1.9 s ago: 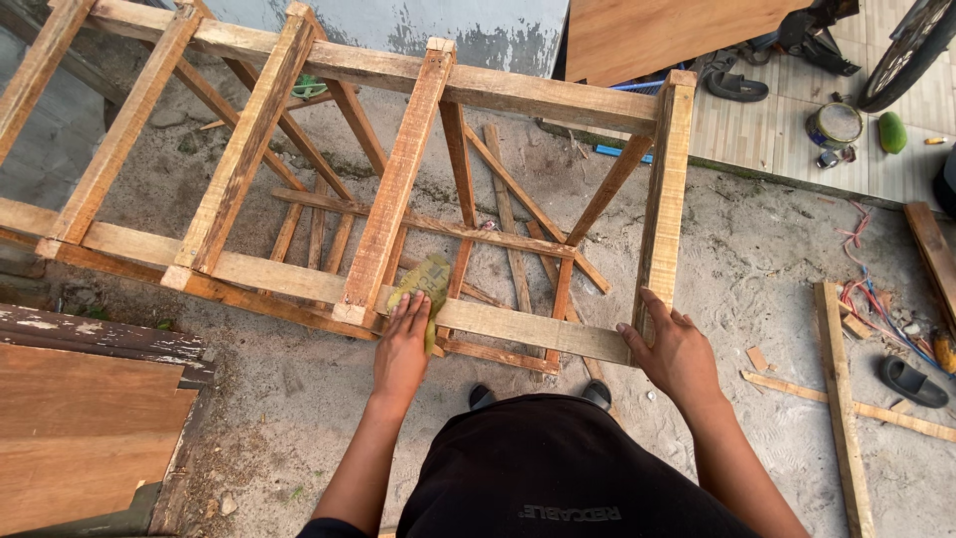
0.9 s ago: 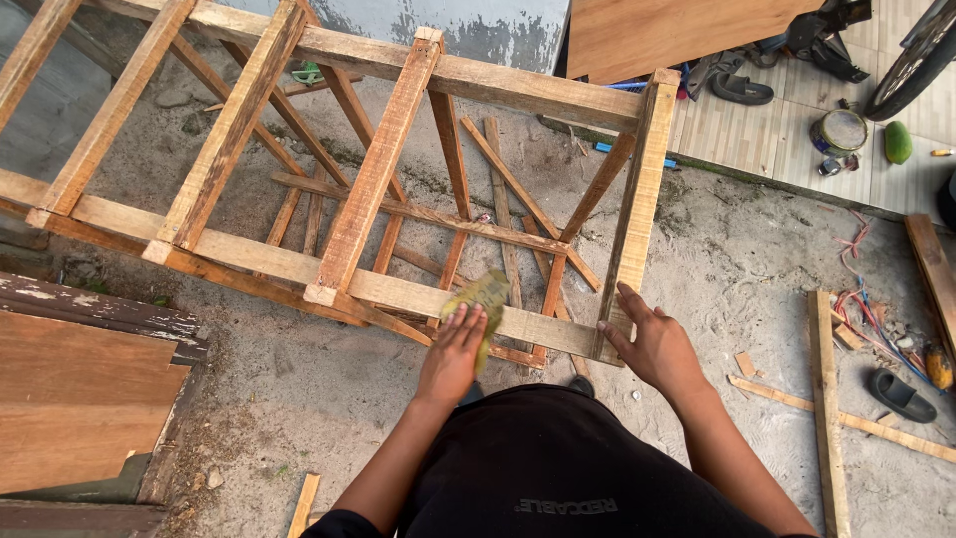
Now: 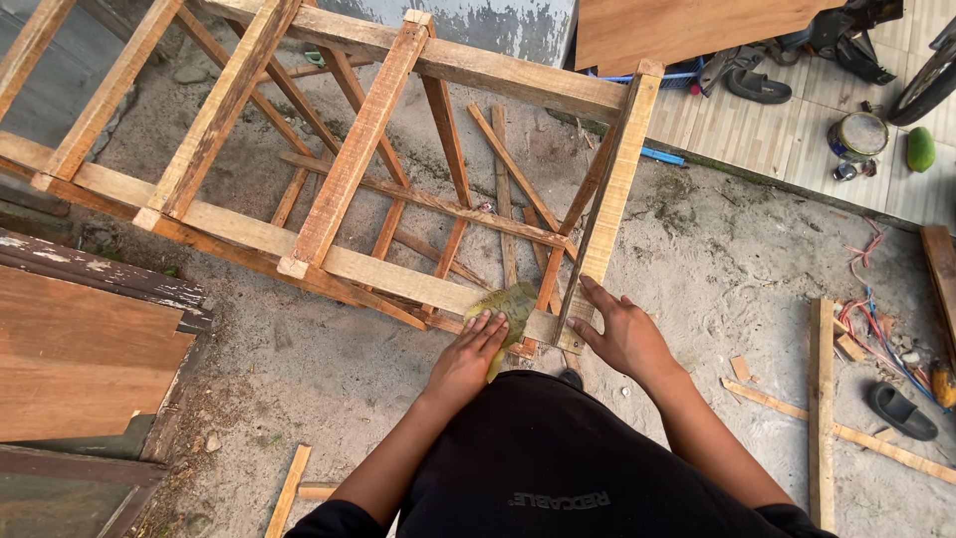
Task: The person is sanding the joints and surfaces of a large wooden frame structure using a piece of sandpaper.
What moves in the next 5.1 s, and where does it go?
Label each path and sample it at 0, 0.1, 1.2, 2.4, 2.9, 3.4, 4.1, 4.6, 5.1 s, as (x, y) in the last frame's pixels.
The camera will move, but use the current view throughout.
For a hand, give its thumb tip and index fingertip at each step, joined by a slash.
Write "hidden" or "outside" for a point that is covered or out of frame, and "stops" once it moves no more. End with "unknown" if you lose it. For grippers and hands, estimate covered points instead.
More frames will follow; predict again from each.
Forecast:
yellow-backed piece of sandpaper: (505, 314) (505, 300) (640, 390) (455, 285) (408, 265) (287, 217) (290, 195) (289, 194) (325, 210)
left hand: (493, 330)/(500, 306) (519, 333)/(522, 309) (642, 430)/(655, 400) (462, 313)/(468, 281) (407, 285)/(416, 261) (301, 227)/(299, 208) (303, 203)/(299, 193) (302, 201)/(299, 192) (334, 221)/(333, 209)
right hand: (568, 323)/(584, 275) (590, 332)/(605, 282) (722, 438)/(723, 373) (557, 311)/(570, 260) (477, 273)/(490, 230) (447, 253)/(460, 215) (438, 229)/(454, 196) (430, 228)/(447, 197) (453, 244)/(468, 211)

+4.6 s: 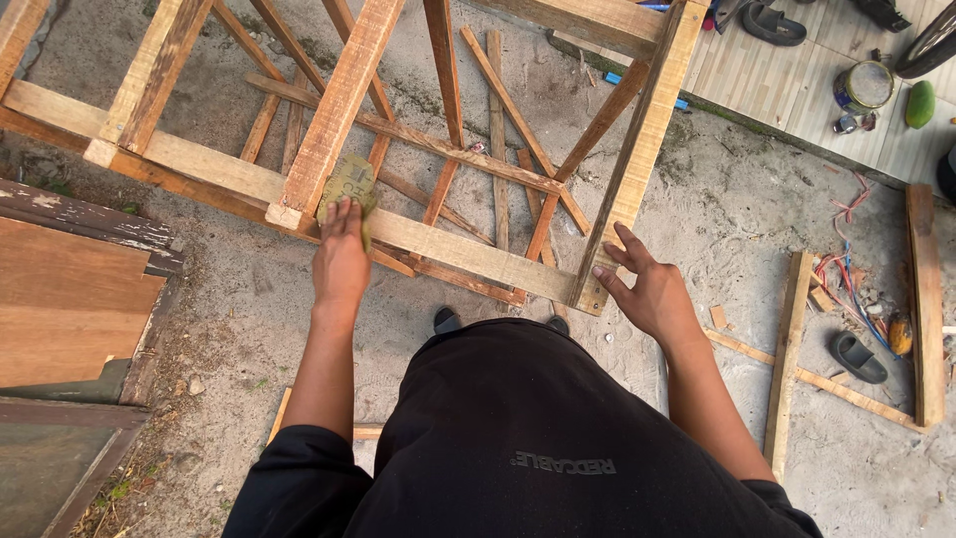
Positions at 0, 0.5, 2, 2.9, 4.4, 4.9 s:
yellow-backed piece of sandpaper: (350, 194) (410, 224) (746, 299) (693, 283) (277, 209) (383, 263)
left hand: (373, 208)/(363, 189) (427, 243)/(420, 221) (737, 324)/(746, 296) (689, 317)/(702, 283) (280, 253)/(286, 208) (386, 295)/(397, 250)
right hand: (594, 269)/(620, 218) (624, 293)/(648, 241) (810, 324)/(818, 268) (785, 323)/(791, 262) (562, 297)/(606, 232) (641, 344)/(671, 281)

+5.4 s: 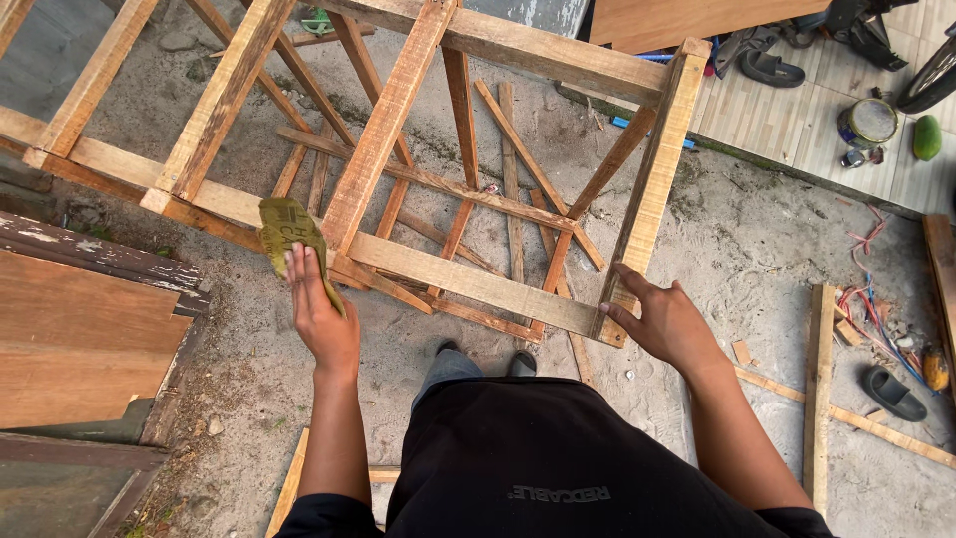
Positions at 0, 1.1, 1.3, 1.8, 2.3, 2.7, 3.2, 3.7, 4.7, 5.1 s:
yellow-backed piece of sandpaper: (294, 242) (264, 224) (263, 224) (261, 222) (248, 199) (237, 183) (282, 181) (272, 180) (302, 161) (293, 184)
left hand: (328, 277)/(304, 238) (246, 253)/(262, 232) (246, 249)/(264, 235) (232, 234)/(268, 236) (230, 200)/(233, 190) (228, 176)/(238, 171) (254, 260)/(248, 218) (250, 253)/(247, 225) (289, 247)/(269, 225) (294, 247)/(274, 226)
right hand: (605, 310)/(620, 263) (324, 269)/(355, 230) (313, 270)/(342, 229) (265, 241)/(280, 210) (283, 226)/(268, 197) (253, 201)/(250, 189) (294, 220)/(268, 194) (286, 217)/(259, 189) (317, 207)/(290, 191) (318, 210)/(287, 200)

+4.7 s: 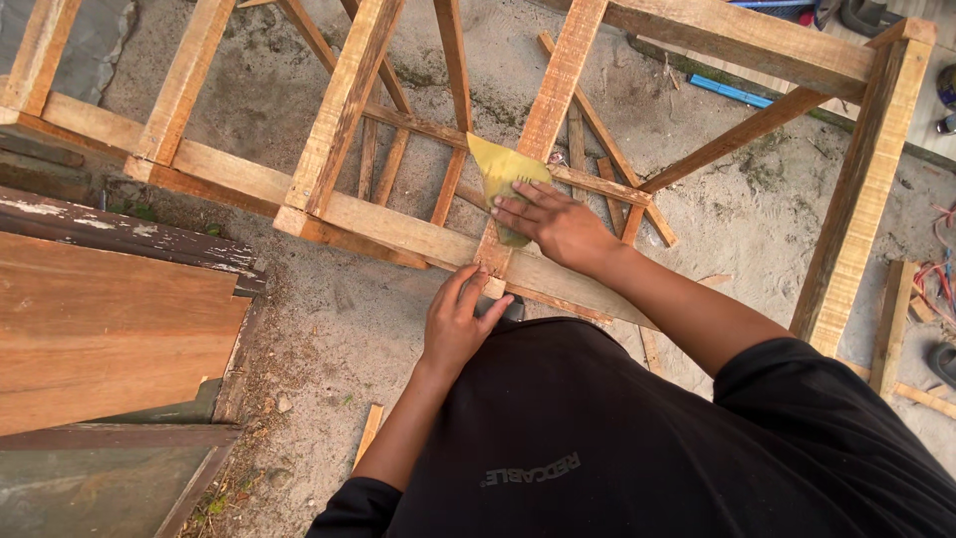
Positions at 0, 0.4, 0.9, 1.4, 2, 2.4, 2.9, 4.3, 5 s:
yellow-backed piece of sandpaper: (509, 182) (495, 211) (514, 176) (516, 180) (506, 180) (492, 208) (510, 183) (502, 200) (493, 207)
right hand: (527, 240)/(493, 221) (526, 243)/(490, 232) (525, 232)/(488, 218) (535, 238)/(495, 220) (521, 238)/(487, 225) (519, 242)/(486, 232) (532, 233)/(495, 220) (536, 247)/(500, 232) (541, 243)/(498, 246)

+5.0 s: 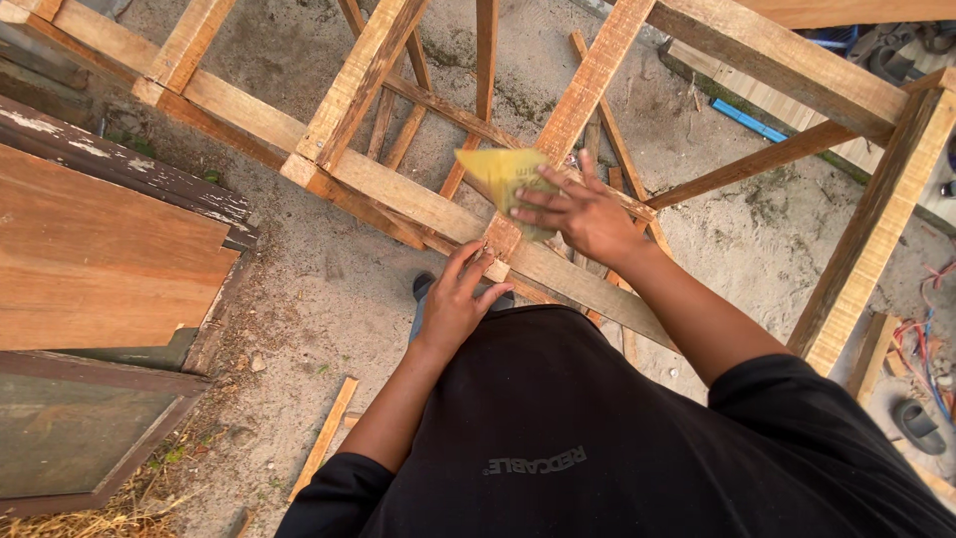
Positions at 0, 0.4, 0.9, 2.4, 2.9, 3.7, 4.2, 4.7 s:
yellow-backed piece of sandpaper: (509, 182) (493, 200) (498, 198) (512, 192) (493, 208) (502, 197) (491, 210) (494, 221)
right hand: (554, 229)/(507, 225) (545, 237)/(503, 234) (542, 247)/(500, 239) (549, 243)/(508, 232) (543, 244)/(502, 237) (537, 243)/(505, 233) (534, 249)/(503, 239) (531, 267)/(505, 250)

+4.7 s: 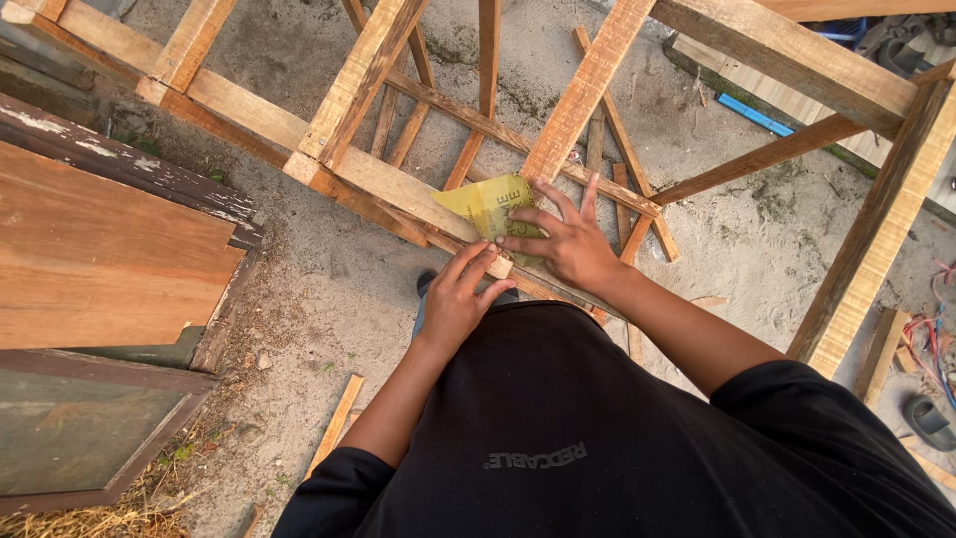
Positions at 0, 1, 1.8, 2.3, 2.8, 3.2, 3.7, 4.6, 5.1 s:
yellow-backed piece of sandpaper: (494, 211) (484, 191) (491, 186) (498, 175) (499, 177) (483, 205) (505, 177) (519, 177) (533, 172)
right hand: (532, 257)/(505, 240) (527, 239)/(496, 231) (527, 241)/(497, 226) (518, 237)/(493, 221) (519, 236)/(496, 223) (514, 252)/(494, 233) (525, 236)/(499, 228) (533, 233)/(516, 222) (545, 227)/(521, 212)

